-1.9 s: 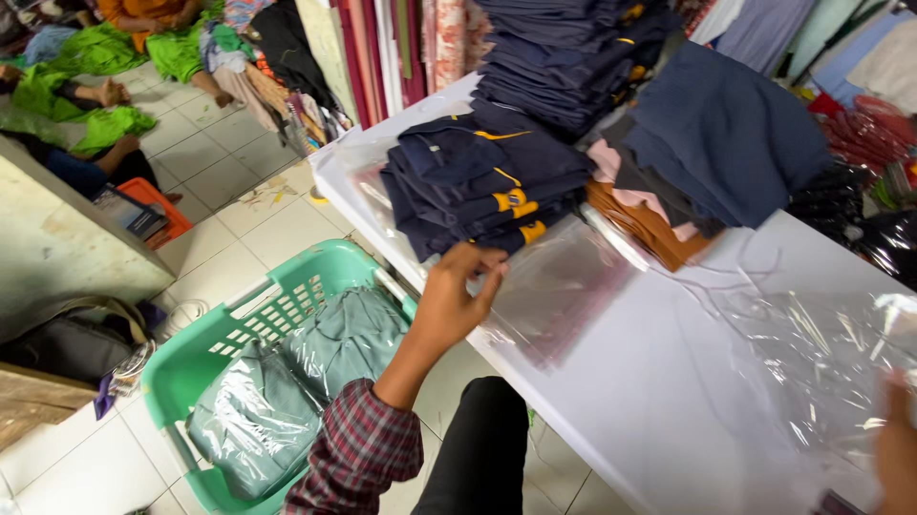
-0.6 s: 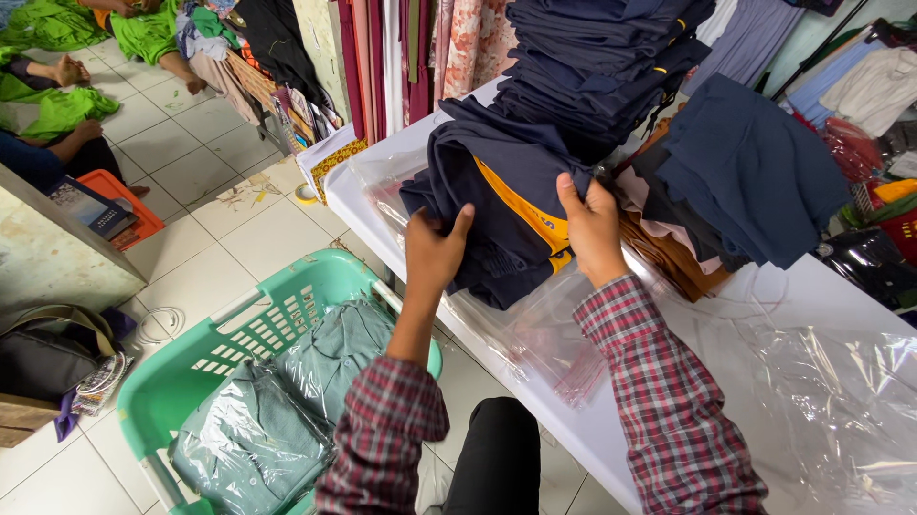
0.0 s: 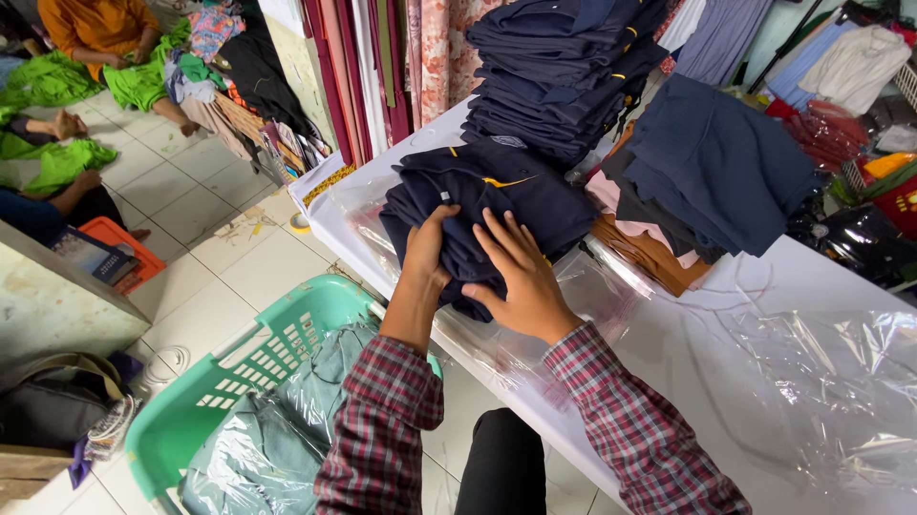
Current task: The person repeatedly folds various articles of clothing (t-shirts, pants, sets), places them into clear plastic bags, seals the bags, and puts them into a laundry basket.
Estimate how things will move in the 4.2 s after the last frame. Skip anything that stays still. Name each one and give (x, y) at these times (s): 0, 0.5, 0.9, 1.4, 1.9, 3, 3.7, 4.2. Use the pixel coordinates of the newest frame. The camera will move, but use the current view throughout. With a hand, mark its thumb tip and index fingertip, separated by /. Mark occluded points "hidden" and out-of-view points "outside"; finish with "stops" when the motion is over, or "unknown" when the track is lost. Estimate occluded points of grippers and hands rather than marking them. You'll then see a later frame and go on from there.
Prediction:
folded navy polo set with yellow trim: (494, 207) (526, 255) (754, 417) (729, 468) (703, 495) (819, 511) (876, 505) outside
left hand: (467, 201)/(441, 205) (483, 235)/(483, 210) (685, 363)/(701, 303) (773, 339)/(764, 341) (658, 372)/(622, 397) (781, 475)/(711, 401) (739, 504)/(755, 425) (788, 511)/(793, 447)
right hand: (465, 286)/(472, 228) (623, 226)/(637, 179) (801, 325)/(787, 255) outside/(775, 476) outside/(770, 507) outside/(824, 513) outside/(871, 483) outside/(859, 490)

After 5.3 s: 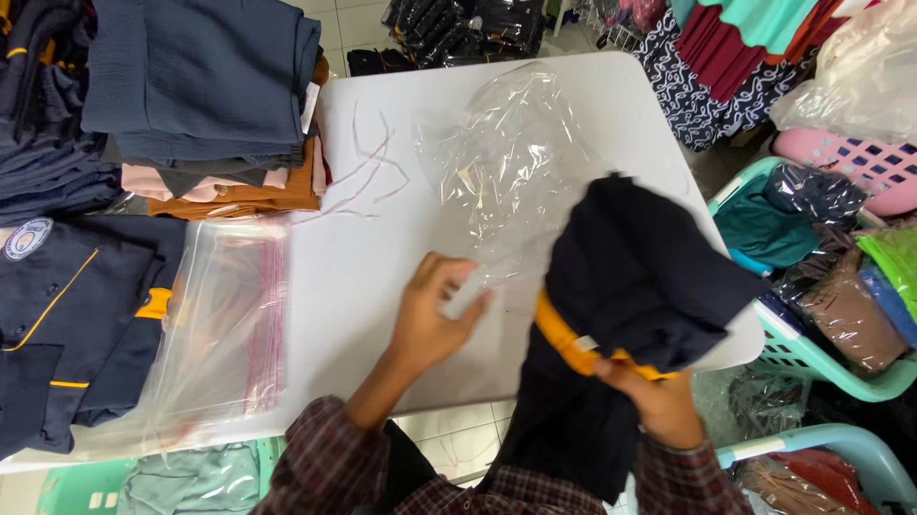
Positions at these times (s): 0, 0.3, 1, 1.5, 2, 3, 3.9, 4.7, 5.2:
folded navy polo set with yellow trim: (623, 329) (698, 318) (563, 295) (572, 285) (564, 287) (559, 291) (533, 290) (522, 284) (525, 263)
wrinkled clear plastic bag: (509, 172) (523, 159) (527, 160) (509, 175) (518, 169) (515, 183) stops
left hand: (489, 294)/(477, 268) (496, 230)/(511, 224) (486, 222)/(501, 209) (512, 256)/(537, 253) (491, 222)/(478, 192) (460, 232)/(465, 194) (486, 245)/(499, 255) (454, 232)/(448, 195) (466, 271)/(452, 218)
right hand: (597, 367)/(611, 335) (673, 345)/(700, 311) (565, 344)/(560, 265) (537, 313)/(557, 268) (543, 291)/(551, 264) (533, 287)/(549, 256) (489, 295)/(535, 242) (504, 278)/(520, 255) (494, 261)/(535, 219)

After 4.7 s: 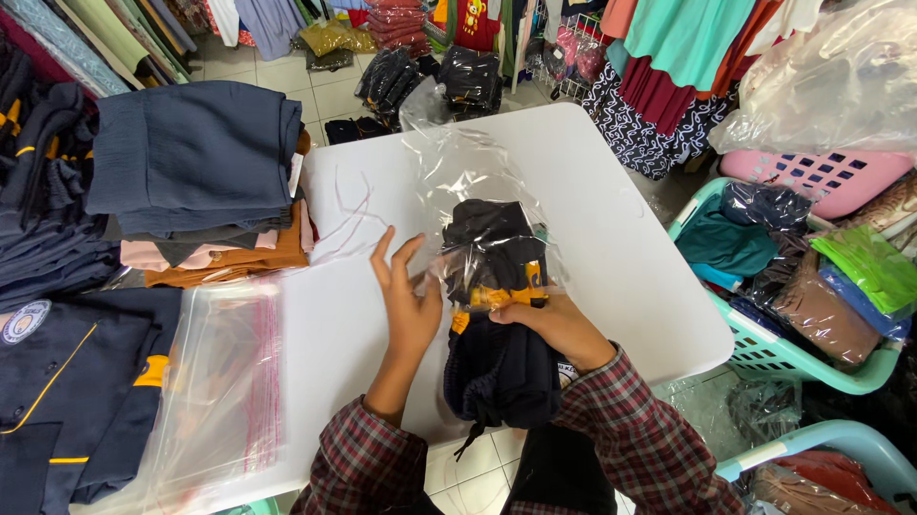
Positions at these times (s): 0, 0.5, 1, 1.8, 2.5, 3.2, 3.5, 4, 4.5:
folded navy polo set with yellow trim: (499, 312) (499, 292) (489, 308) (496, 295) (486, 294) (495, 295) (490, 298) (482, 299) (490, 295)
wrinkled clear plastic bag: (480, 215) (481, 218) (464, 220) (486, 220) (473, 221) (467, 229) (459, 232) (458, 240) (464, 237)
left hand: (432, 272)/(423, 239) (447, 307)/(429, 260) (501, 236)/(491, 194) (453, 298)/(453, 275) (434, 309)/(436, 301) (425, 329)/(429, 323) (425, 337)/(429, 337) (416, 353)/(414, 330) (545, 343)/(566, 302)
right hand: (481, 308)/(495, 287) (471, 294)/(505, 253) (462, 313)/(508, 242) (468, 279)/(522, 224) (515, 325)/(522, 274) (439, 335)/(425, 282) (444, 350)/(419, 300) (558, 274)/(552, 270) (552, 268)/(566, 267)

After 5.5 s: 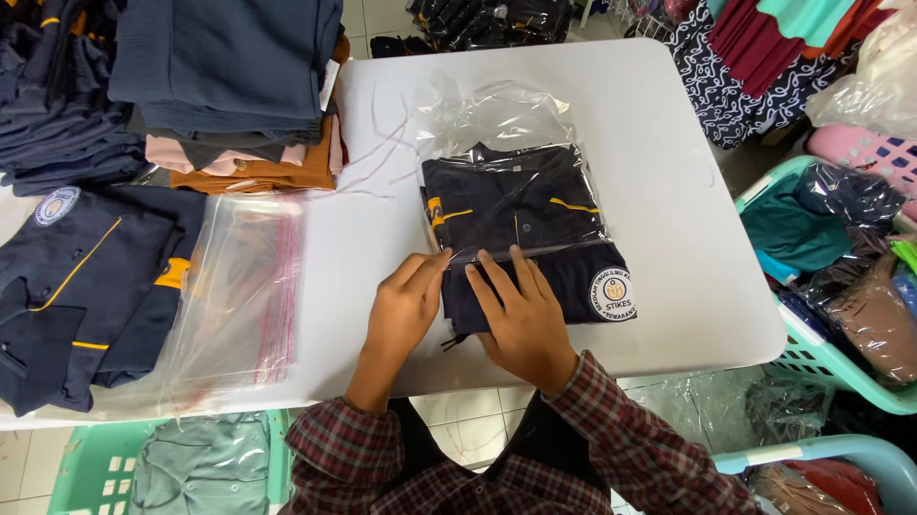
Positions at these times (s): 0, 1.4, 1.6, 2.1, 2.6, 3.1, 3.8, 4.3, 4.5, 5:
folded navy polo set with yellow trim: (523, 240) (516, 226) (519, 229) (514, 229) (520, 228) (512, 278) (495, 296) stops
wrinkled clear plastic bag: (509, 172) (504, 187) (507, 186) (506, 191) (505, 169) (477, 154) (383, 92) (514, 140) (527, 158) (541, 191)
left hand: (441, 265)/(452, 256) (437, 276)/(450, 269) (419, 282)/(428, 262) (432, 232)/(420, 226) (447, 167)/(430, 185) (406, 146)/(403, 136) (348, 120)/(343, 120) (508, 196)/(518, 173) (498, 193)/(479, 162) (496, 220)/(511, 166)
right hand: (476, 308)/(466, 269) (495, 281)/(465, 241) (475, 323)/(474, 277) (508, 309)/(493, 285) (507, 277)/(497, 252) (523, 333)/(508, 319) (519, 326)/(508, 256) (505, 227)/(508, 150) (559, 212)/(549, 177) (576, 240)/(564, 182)

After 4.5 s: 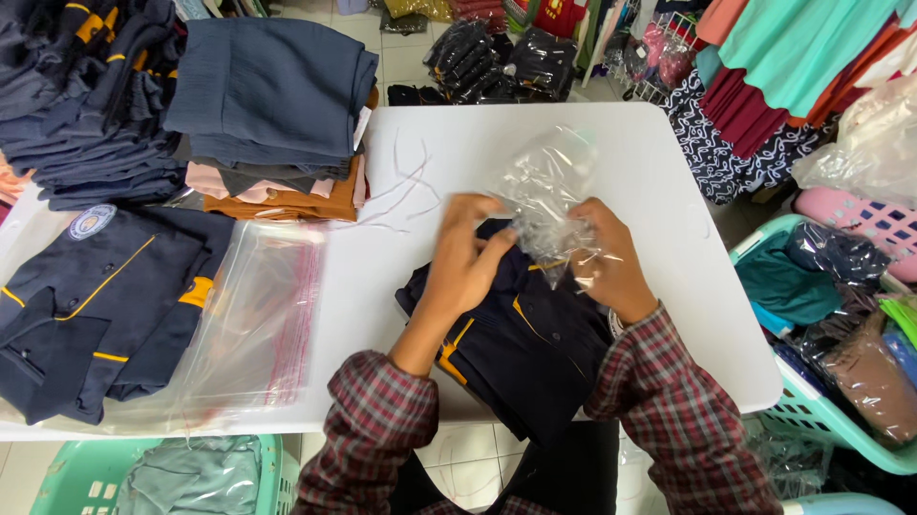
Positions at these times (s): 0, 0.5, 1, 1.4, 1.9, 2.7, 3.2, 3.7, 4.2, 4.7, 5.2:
wrinkled clear plastic bag: (547, 200) (559, 229) (580, 210) (592, 218) (623, 219) (718, 203) (406, 247) stops
clear plastic bag: hidden hidden hidden hidden hidden hidden (256, 321) (243, 325) (252, 328) (235, 323) (220, 324)
left hand: (520, 230)/(502, 201) (512, 255)/(528, 207) (573, 264)/(572, 237) (584, 231)/(549, 171) (580, 213)/(570, 185) (468, 273)/(474, 270) (305, 334)/(275, 320) (259, 369)/(245, 363) (254, 354)/(249, 349) (209, 338)/(214, 340) (283, 363)/(266, 361)
right hand: (571, 252)/(564, 219) (588, 277)/(578, 224) (551, 222)/(575, 166) (570, 229)/(577, 224) (623, 211)/(629, 172) (672, 230)/(717, 182) (415, 279)/(401, 254) (282, 332)/(274, 325) (273, 313)/(269, 313) (249, 320)/(237, 313) (250, 283)/(254, 288)

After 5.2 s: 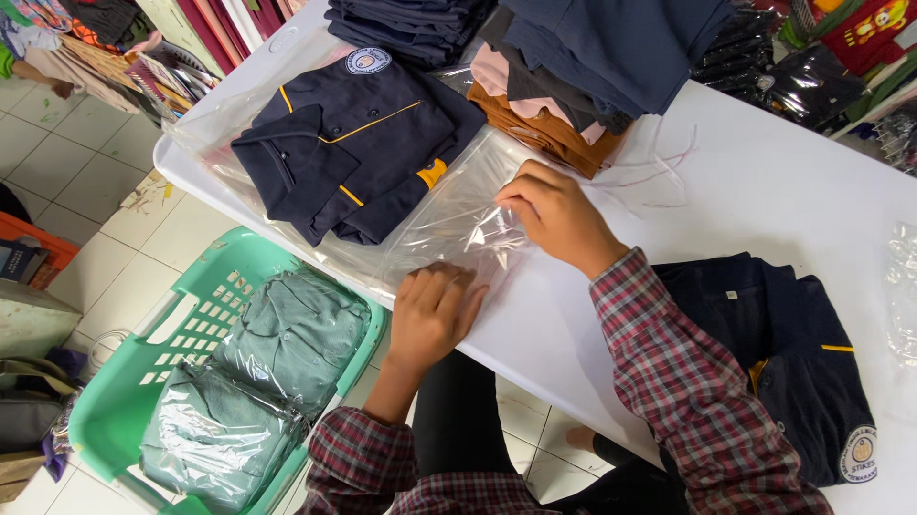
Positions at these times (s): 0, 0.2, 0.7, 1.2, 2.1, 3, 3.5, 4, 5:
clear plastic bag: (466, 222) (496, 217) (595, 217) (776, 203) outside (865, 271) (856, 256) (832, 250) (884, 252)
clear plastic bag: hidden hidden (560, 244) (708, 240) (759, 174) (824, 185) stops
left hand: (488, 285)/(476, 275) (482, 280)/(471, 267) (477, 289)/(447, 300) (722, 319)/(638, 206) (629, 200)/(616, 197) (818, 267)/(797, 236) (807, 232)/(815, 228) (789, 258)/(775, 195) (861, 284)/(791, 186)
right hand: (502, 195)/(501, 202) (534, 176)/(529, 181) (754, 91)/(732, 94) outside outside (849, 250)/(844, 232) (890, 254)/(899, 221) (885, 269)/(876, 255) (753, 369)/(829, 322)

